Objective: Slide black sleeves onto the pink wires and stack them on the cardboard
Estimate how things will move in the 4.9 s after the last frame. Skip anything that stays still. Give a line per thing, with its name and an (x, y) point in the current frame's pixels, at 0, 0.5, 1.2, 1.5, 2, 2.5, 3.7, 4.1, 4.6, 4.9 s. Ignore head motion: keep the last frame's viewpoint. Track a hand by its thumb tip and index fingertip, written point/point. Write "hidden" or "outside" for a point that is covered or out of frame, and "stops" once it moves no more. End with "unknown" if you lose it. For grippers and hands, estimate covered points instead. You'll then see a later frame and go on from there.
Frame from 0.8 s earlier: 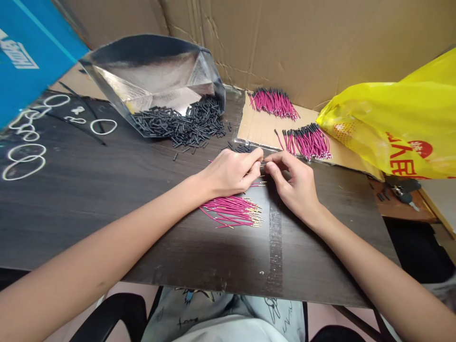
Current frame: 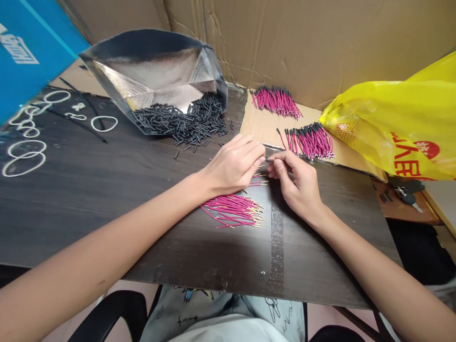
left hand: (263, 158)/(259, 164) (261, 160)/(261, 166) (257, 158)/(257, 161) (258, 159)/(257, 162) (259, 161)/(258, 164) (260, 164)/(259, 166) (261, 151)/(262, 150) (262, 158)/(263, 159) stops
right hand: (276, 161)/(269, 164) (276, 161)/(267, 165) (271, 168)/(264, 169) (266, 169)/(264, 170) (264, 172)/(266, 176) (268, 173)/(270, 176) (265, 171)/(261, 167) (265, 172)/(264, 174) (270, 166)/(266, 169) (269, 168)/(258, 164)

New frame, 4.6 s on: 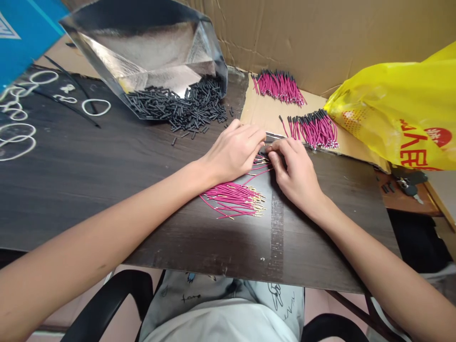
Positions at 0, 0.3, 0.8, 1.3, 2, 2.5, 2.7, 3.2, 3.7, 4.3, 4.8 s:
right hand: (271, 154)/(266, 158) (269, 157)/(258, 153) (264, 156)/(259, 143) (258, 161)/(255, 145) (263, 158)/(257, 153) (270, 154)/(262, 152) (272, 155)/(263, 156) (261, 160)/(253, 156) (261, 160)/(252, 160) (275, 153)/(268, 145) (277, 150)/(268, 144)

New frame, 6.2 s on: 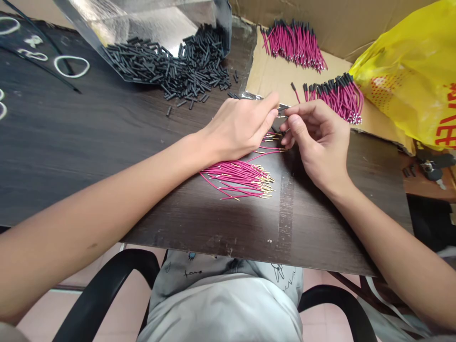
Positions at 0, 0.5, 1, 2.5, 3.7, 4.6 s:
short black sleeve: (286, 117) (287, 117) (285, 118) (283, 123) stops
left hand: (278, 115)/(276, 115) (276, 118)/(277, 118) (279, 121)/(279, 123) stops
right hand: (294, 118)/(287, 116) (294, 119)/(288, 118) (286, 122)/(285, 123) (297, 118)/(283, 133) (286, 124)/(278, 131) (286, 120)/(283, 131)

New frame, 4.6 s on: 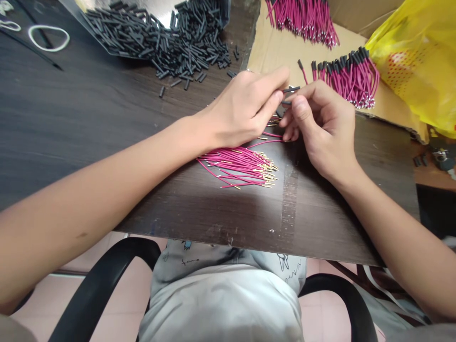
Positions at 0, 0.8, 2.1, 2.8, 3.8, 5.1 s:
pink wire with gold tip: (284, 103) (283, 105) (284, 104) (288, 101) (279, 98) (277, 84)
short black sleeve: (288, 103) (287, 106) (286, 104) (294, 98) (287, 96) (284, 61)
left hand: (285, 98)/(282, 109) (282, 97)/(280, 110) (283, 94)/(281, 108) (289, 97)/(280, 112) (277, 98)/(272, 115) (281, 67)/(295, 68)
right hand: (293, 99)/(288, 114) (290, 102)/(284, 116) (293, 108)/(280, 110) (302, 95)/(292, 110) (295, 97)/(287, 110) (278, 93)/(267, 101)

